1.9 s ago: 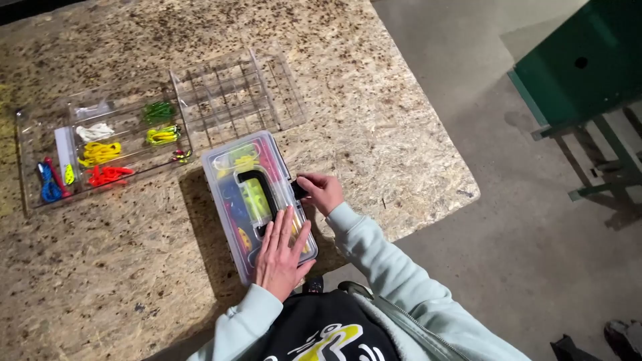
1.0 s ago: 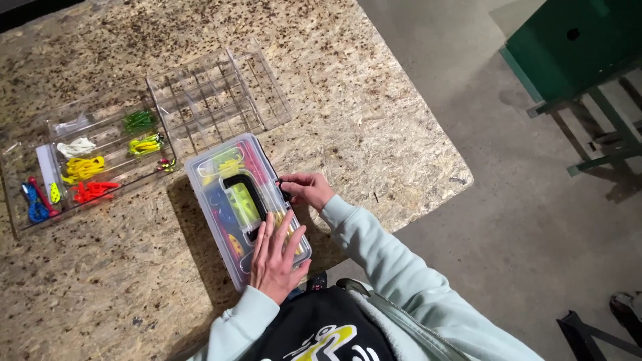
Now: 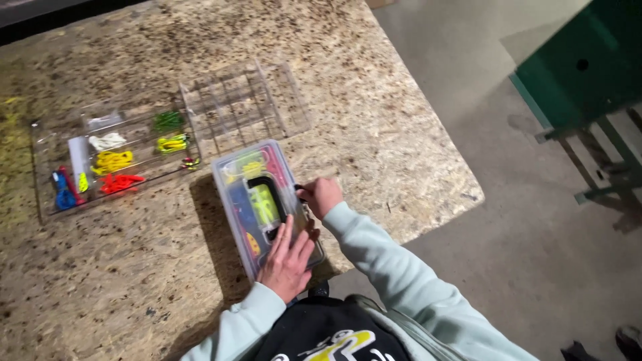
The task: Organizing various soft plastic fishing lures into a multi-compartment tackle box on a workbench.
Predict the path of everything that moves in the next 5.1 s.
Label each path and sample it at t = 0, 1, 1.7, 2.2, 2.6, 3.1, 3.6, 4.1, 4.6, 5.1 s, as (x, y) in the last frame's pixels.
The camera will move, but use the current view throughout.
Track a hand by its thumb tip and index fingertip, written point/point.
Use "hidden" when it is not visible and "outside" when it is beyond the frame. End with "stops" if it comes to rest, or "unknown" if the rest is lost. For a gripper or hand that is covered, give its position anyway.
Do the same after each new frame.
clear tackle box with black handle: (267, 211) (285, 209) (391, 205) (547, 208) outside outside outside outside outside outside
left hand: (312, 274)/(313, 241) (281, 236)/(250, 227) (393, 235)/(385, 185) (595, 205)/(602, 176) outside outside outside outside outside outside
right hand: (296, 191)/(303, 194) (301, 177)/(304, 177) (433, 224)/(439, 226) outside/(601, 231) outside outside outside outside outside outside

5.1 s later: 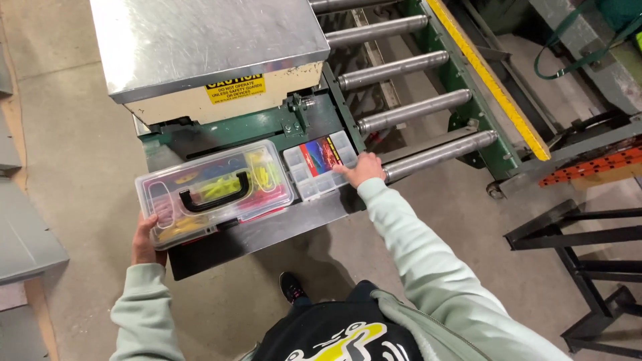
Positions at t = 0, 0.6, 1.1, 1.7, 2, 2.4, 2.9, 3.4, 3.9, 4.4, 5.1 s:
clear tackle box with black handle: (215, 193) (223, 182) (223, 182) hidden hidden hidden hidden hidden hidden hidden hidden
small clear compartment box with label: (322, 165) (320, 162) (479, 247) outside outside outside outside outside outside outside outside
left hand: (156, 215)/(155, 197) (156, 217)/(151, 210) (444, 249)/(436, 230) outside outside outside outside outside outside outside outside
right hand: (331, 168)/(359, 161) (343, 160)/(363, 157) (515, 280)/(519, 262) outside outside outside outside outside outside outside outside

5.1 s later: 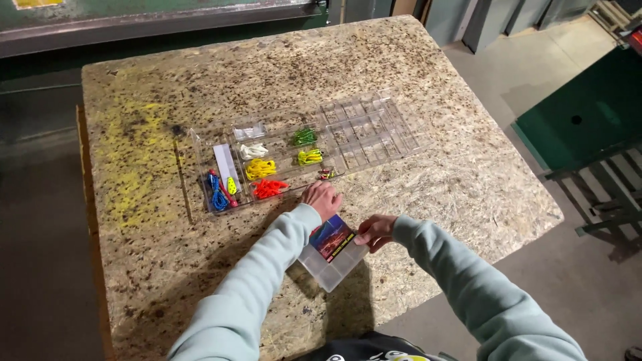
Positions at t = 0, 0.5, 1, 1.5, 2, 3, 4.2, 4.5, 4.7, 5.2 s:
small clear compartment box with label: (330, 252) (324, 253) (284, 256) (282, 254) (278, 247) stops
coiled blue cord: (216, 193) (216, 193) (216, 193) (216, 193) (246, 205) (302, 229) (300, 223) stops
red plastic hook remover: (225, 190) (225, 190) (225, 190) (225, 190) (225, 190) (225, 190) (219, 181) (279, 213) (310, 241) (311, 247)
left hand: (342, 196)/(330, 200) (340, 194)/(326, 198) (231, 246)/(218, 238) (228, 241)/(226, 229) (214, 186)/(212, 187) (302, 228)/(297, 231) (215, 178)/(211, 178) (275, 202)/(272, 207) (311, 238)/(306, 244) (309, 244)/(305, 248)
right hand: (351, 243)/(359, 240) (353, 227)/(352, 235) (342, 249)/(344, 244) (338, 252)/(340, 249) stops

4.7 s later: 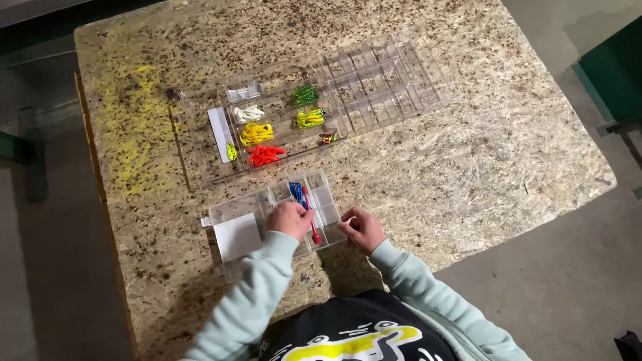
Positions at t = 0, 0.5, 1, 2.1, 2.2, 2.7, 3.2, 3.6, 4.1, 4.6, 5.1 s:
yellow spotted spoon lure: (232, 151) (232, 151) (232, 151) (252, 160) (279, 188) (313, 228) stops
small red jig head: hidden hidden hidden hidden hidden hidden hidden hidden (327, 140) (328, 142) (314, 160)
left hand: (312, 213)/(308, 219) (313, 217)/(309, 221) (216, 148)/(223, 152) (256, 168)/(252, 153) (282, 193)/(281, 178) (315, 221)/(315, 221) (312, 216)/(311, 214) (289, 204)/(289, 201) (228, 233)/(210, 226) (223, 238)/(220, 235) (222, 236)/(221, 232)
right hand: (336, 225)/(340, 221) (335, 226)/(340, 223) (336, 226)/(341, 223) (338, 224)/(342, 221) (338, 224)/(342, 220) (336, 220)/(341, 217) (336, 220)/(341, 218) (337, 214)/(343, 212) (329, 128)/(332, 130) (323, 132)/(339, 137) (313, 158)/(314, 158)

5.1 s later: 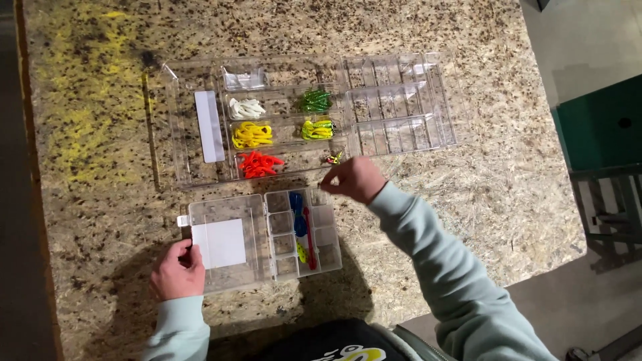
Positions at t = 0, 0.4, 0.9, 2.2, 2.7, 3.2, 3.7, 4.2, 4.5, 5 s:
tangled bunch of jig heads: (334, 159) (334, 159) (334, 159) (336, 149) (313, 180) (329, 191) (360, 191) (336, 193) (321, 193) (316, 194)
left hand: (192, 248)/(191, 243) (193, 249)/(192, 245) (194, 248)/(192, 244) (200, 230)/(179, 219) (309, 178)/(309, 164) (300, 183)/(301, 172) (312, 195)/(313, 193) (342, 206)/(336, 193) (319, 198)/(317, 193) (313, 193)/(310, 190)
right hand: (319, 184)/(319, 183) (309, 194)/(319, 194) (329, 147)/(330, 149) (332, 144)/(332, 141) (311, 176)/(314, 173) (327, 192)/(327, 186) (363, 188)/(363, 188) (340, 188)/(339, 189) (327, 191)/(326, 192) (317, 201)/(322, 192)

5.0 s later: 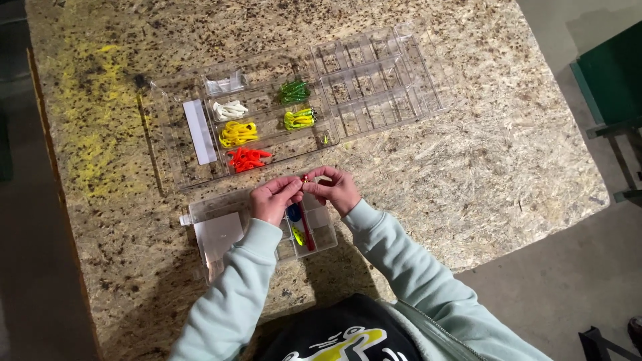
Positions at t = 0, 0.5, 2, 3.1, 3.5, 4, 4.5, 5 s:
small yellow jig head: (325, 139) (325, 139) (325, 139) (327, 140) (324, 137) (307, 182) (309, 182) hidden
left hand: (299, 180)/(297, 179) (297, 182)/(294, 178) (307, 181)/(309, 177) (214, 252)/(211, 248) (203, 284)/(202, 279) (219, 315)/(217, 311) (202, 307)/(201, 302) (186, 278)/(184, 272)
right hand: (303, 187)/(307, 178) (304, 190)/(309, 179) (343, 147)/(345, 147) (328, 131)/(330, 135) (325, 125)/(329, 130) (305, 179)/(309, 178) (303, 173)/(310, 169) (267, 156)/(272, 149)

